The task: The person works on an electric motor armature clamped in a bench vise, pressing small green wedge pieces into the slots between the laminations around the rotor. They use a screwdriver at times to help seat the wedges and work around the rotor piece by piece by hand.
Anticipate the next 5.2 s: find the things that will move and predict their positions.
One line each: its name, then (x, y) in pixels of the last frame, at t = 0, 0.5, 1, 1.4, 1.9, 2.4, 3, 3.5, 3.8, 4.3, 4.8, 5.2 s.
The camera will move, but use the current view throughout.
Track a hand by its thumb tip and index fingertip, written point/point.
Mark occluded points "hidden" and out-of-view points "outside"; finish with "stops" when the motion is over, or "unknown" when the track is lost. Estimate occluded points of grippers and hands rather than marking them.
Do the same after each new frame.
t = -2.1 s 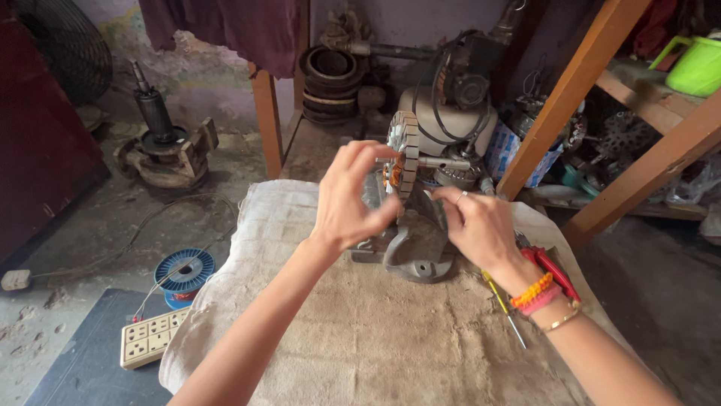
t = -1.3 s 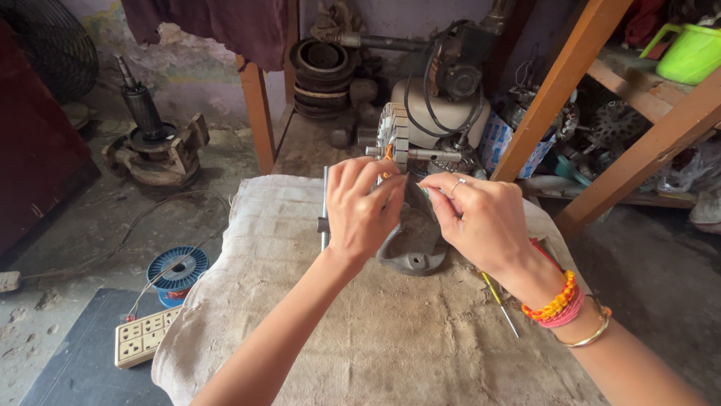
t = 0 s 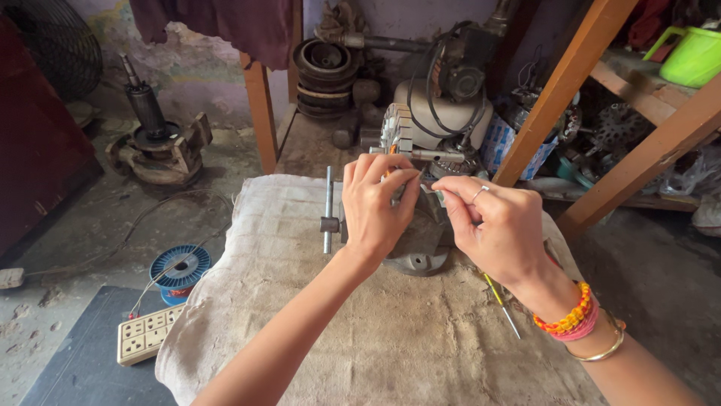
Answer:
thin copper wire: (421, 180) (420, 206) (406, 177) (395, 154) (396, 151) (396, 140) (402, 146) hidden hidden hidden (416, 179) (408, 171)
left hand: (416, 180)/(415, 174) (410, 202)/(414, 186) (416, 172)/(394, 151) (385, 166)/(379, 157) (385, 163)/(381, 159) (382, 150)/(377, 148) (382, 146)/(379, 136) (389, 193)/(386, 145) (412, 180)/(398, 146) (416, 189)/(420, 173) (406, 180)/(409, 170) (394, 169)/(394, 161)
right hand: (445, 190)/(441, 183) (431, 232)/(426, 225) (420, 207)/(416, 200) (415, 146)/(411, 139) (427, 138)/(420, 130) (424, 137)/(412, 130) (444, 157)/(429, 152) (438, 186)/(425, 184) (423, 189)/(414, 184) (437, 201)/(428, 193) (434, 189)/(425, 183) (432, 175)/(421, 170)

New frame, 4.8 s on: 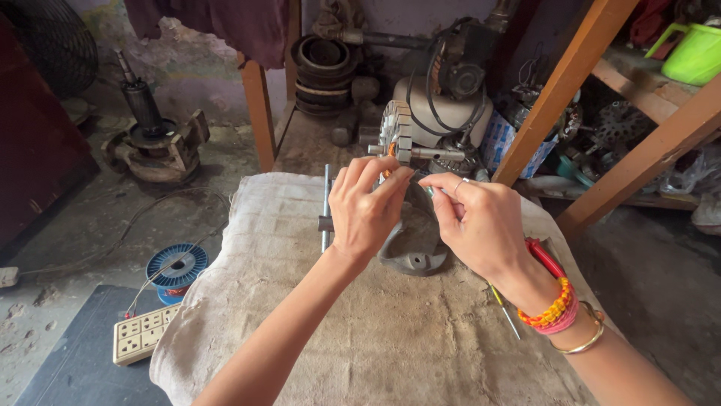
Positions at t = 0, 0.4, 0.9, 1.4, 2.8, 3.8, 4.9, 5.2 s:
thin copper wire: (415, 177) (407, 170) (398, 147) (400, 147) (399, 152) hidden (375, 218) (370, 218)
left hand: (405, 179)/(408, 169) (392, 167)/(392, 159) (391, 164)/(388, 162) (387, 161)/(384, 156) (385, 170)/(383, 162) (369, 216)/(364, 199) (376, 260)/(367, 255) (369, 256)/(361, 252)
right hand: (433, 188)/(424, 182) (431, 174)/(421, 168) (421, 135)/(411, 130) (422, 143)/(414, 138) (427, 149)/(416, 146) (426, 222)/(416, 212) (395, 273)/(386, 254) (394, 271)/(385, 252)

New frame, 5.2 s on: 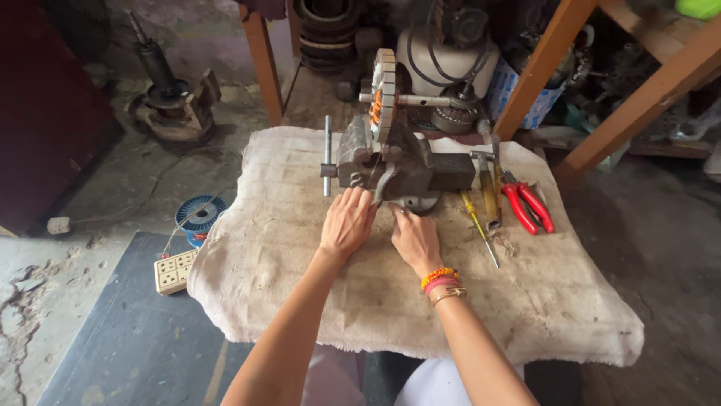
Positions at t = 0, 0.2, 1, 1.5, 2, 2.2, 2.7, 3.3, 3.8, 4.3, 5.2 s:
yellow-handled screwdriver: (479, 227) (479, 227) (480, 225) (562, 165) (518, 115) (501, 125) (473, 84) (481, 88) (483, 95) (528, 104) (458, 135)
left hand: (373, 206)/(366, 202) (371, 205)/(365, 203) (374, 211)/(368, 210) (377, 218)/(370, 218) (379, 219)/(372, 218) (379, 219)/(372, 219) (379, 220)/(372, 219) (375, 154)/(364, 129) (387, 103)/(384, 107) (384, 102)/(376, 85) (387, 98)/(399, 50)
right hand: (398, 220)/(389, 203) (402, 213)/(397, 195) (492, 253)/(492, 254) (583, 207)/(568, 209) (453, 110)/(447, 108) (438, 108)/(435, 105) (422, 95)/(424, 95) (424, 95)/(423, 98) (422, 98)/(422, 97) (453, 83)/(443, 85) (416, 95)/(419, 107)

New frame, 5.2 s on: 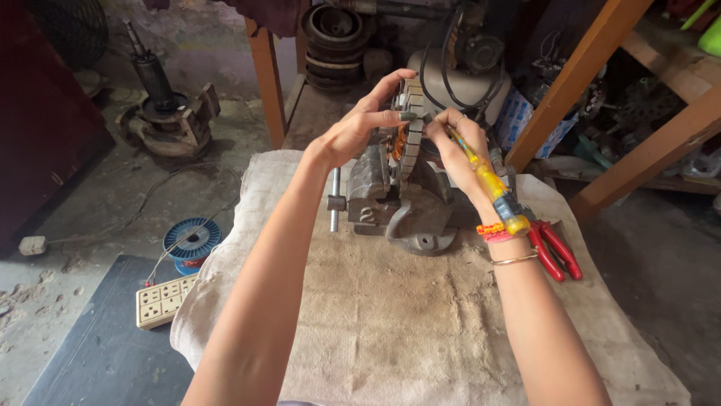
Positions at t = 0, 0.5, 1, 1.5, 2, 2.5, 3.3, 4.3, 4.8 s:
yellow-handled screwdriver: (480, 169) (475, 167) (474, 171) (475, 176) (471, 175) (483, 177) (475, 175) (528, 164) (506, 194)
left hand: (400, 124)/(414, 74) (409, 131)/(413, 71) (405, 131)/(410, 72) (406, 127)/(409, 70) (405, 134)/(407, 70) (400, 140)/(406, 71) stops
right hand: (430, 122)/(431, 134) (427, 122)/(430, 134) (425, 122)/(429, 137) (425, 127)/(430, 137) (421, 129)/(435, 142) (420, 131)/(432, 144) (422, 130)/(439, 144) (479, 109)/(453, 106) (436, 144)/(432, 133)

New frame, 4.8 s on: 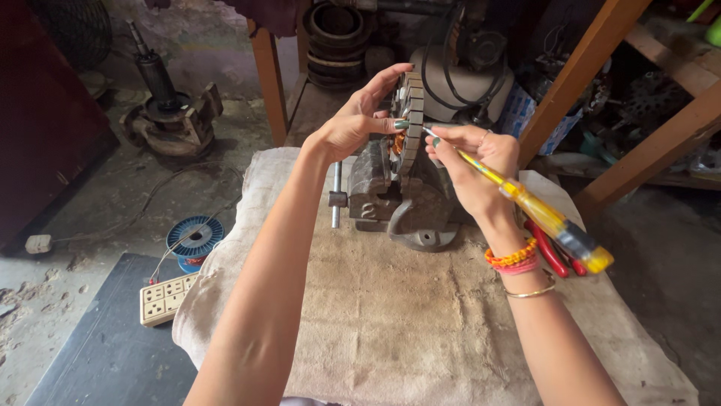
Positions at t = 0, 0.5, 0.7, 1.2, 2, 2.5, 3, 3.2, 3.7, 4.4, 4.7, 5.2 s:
yellow-handled screwdriver: (509, 189) (510, 146) (533, 131) (529, 149) (525, 159) (538, 168) (624, 198) (568, 224) hidden hidden hidden hidden
left hand: (402, 136)/(410, 67) (403, 137)/(411, 69) (403, 137)/(413, 68) (405, 138)/(412, 69) (406, 138)/(414, 69) (403, 138)/(412, 68) (405, 136)/(415, 68) (386, 121)/(414, 67) (393, 129)/(415, 68) unknown
right hand: (437, 140)/(433, 129) (433, 127)/(432, 123) (433, 118)/(431, 118) (439, 121)/(436, 113) (442, 123)/(435, 121) (450, 124)/(444, 119) (537, 184)/(530, 196) (546, 261)/(549, 271) (484, 145)/(490, 141) (430, 135)/(432, 126) (428, 129)/(431, 126) (427, 125)/(428, 124)

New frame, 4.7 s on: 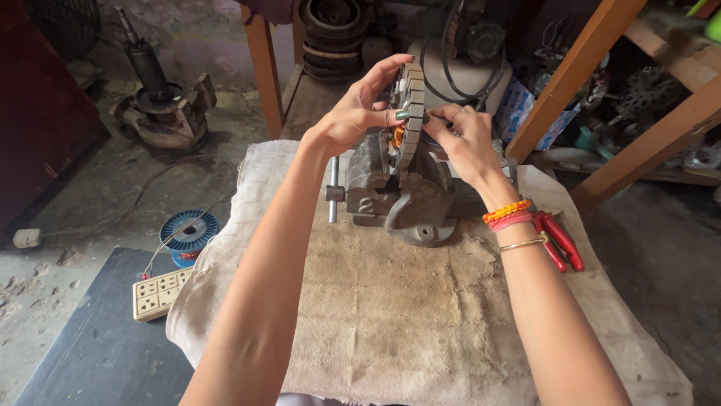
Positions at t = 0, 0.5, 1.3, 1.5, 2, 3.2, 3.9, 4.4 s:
left hand: (405, 127)/(411, 59) (406, 126)/(410, 58) (408, 109)/(410, 58) (410, 110)/(409, 56) (411, 114)/(410, 57) (409, 123)/(409, 55) (409, 109)/(407, 55) (412, 98)/(408, 57)
right hand: (427, 122)/(429, 120) (425, 118)/(426, 118) (426, 111)/(427, 119) (427, 115)/(427, 122) (419, 124)/(425, 120) (424, 121)/(425, 120) (433, 107)/(425, 123) (422, 111)/(428, 120)

